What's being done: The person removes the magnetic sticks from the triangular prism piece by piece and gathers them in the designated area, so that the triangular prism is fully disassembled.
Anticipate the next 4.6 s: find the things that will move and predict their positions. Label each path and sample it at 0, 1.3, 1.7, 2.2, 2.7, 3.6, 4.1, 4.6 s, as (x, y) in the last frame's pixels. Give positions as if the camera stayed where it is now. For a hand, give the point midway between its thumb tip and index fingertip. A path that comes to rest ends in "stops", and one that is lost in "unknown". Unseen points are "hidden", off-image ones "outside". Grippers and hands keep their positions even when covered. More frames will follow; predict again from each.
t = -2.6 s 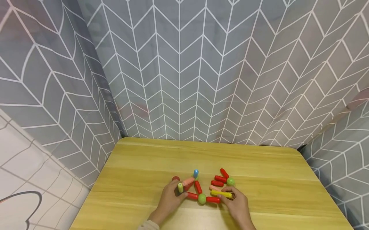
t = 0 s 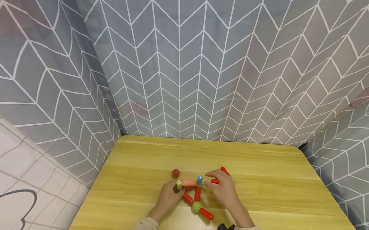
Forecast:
pink magnetic stick: (189, 183) (188, 187) (195, 180) (201, 178) (207, 178) (218, 190) (218, 192) (217, 194)
blue magnetic stick: (200, 180) hidden hidden (207, 190) stops
red magnetic stick: (206, 214) (202, 225) stops
magnetic stick and ball triangle structure: (191, 194) (190, 202) stops
right hand: (203, 181) (185, 189) (191, 182) (198, 177) (206, 171) (209, 192) stops

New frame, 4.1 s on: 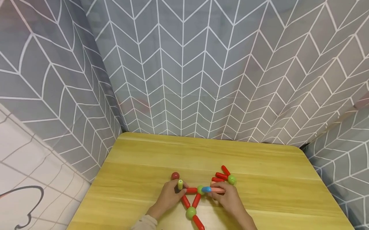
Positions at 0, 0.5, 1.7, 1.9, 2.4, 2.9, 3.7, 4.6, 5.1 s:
right hand: (208, 192) (207, 191) (210, 186) (211, 185) (216, 185) (216, 193) (215, 199) (217, 199) (219, 197)

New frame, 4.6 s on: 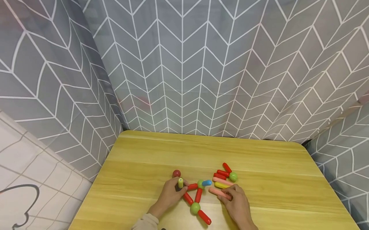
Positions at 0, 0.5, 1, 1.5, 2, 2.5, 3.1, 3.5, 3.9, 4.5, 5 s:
pink magnetic stick: (220, 194) (222, 192) (222, 191) (222, 192) (221, 191) (232, 196) stops
blue magnetic stick: (207, 183) (207, 183) (207, 182) (207, 183) (207, 183) (206, 183) (207, 183) (207, 183) (208, 185) (210, 190) (211, 191)
right hand: (218, 196) (221, 194) (222, 194) (222, 194) (222, 193) (218, 188) (209, 186) (205, 186) (203, 188) (205, 192) (204, 191)

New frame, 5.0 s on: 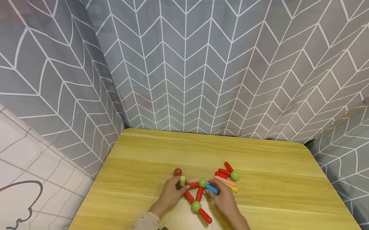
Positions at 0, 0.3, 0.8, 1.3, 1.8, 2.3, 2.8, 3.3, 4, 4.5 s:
blue magnetic stick: (212, 188) (211, 189) (212, 188) (212, 188) (212, 188) (212, 188) (213, 189) (217, 192) (220, 195) (220, 194)
right hand: (205, 188) (203, 188) (203, 187) (204, 188) (204, 188) (205, 188) (205, 187) (210, 191) (212, 194) (212, 194)

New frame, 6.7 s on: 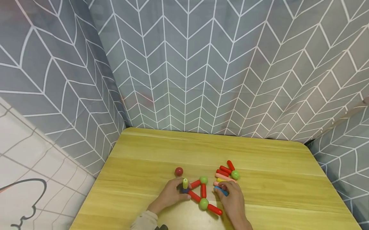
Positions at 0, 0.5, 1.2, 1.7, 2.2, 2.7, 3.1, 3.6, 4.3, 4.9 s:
red magnetic stick: (215, 210) (215, 200) (217, 200) (217, 200) (217, 200) (217, 199) (217, 199) (220, 198) stops
right hand: (215, 189) (212, 190) (207, 198) (206, 200) (207, 200) (207, 200) (207, 199) (210, 198) (213, 197) (213, 198)

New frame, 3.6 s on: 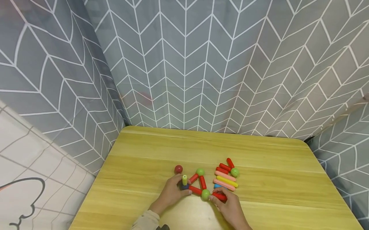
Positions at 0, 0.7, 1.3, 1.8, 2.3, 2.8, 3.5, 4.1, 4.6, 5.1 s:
right hand: (209, 196) (212, 195) (212, 196) (214, 196) (215, 195) (215, 194) (215, 188) (206, 186) (188, 188) (185, 188)

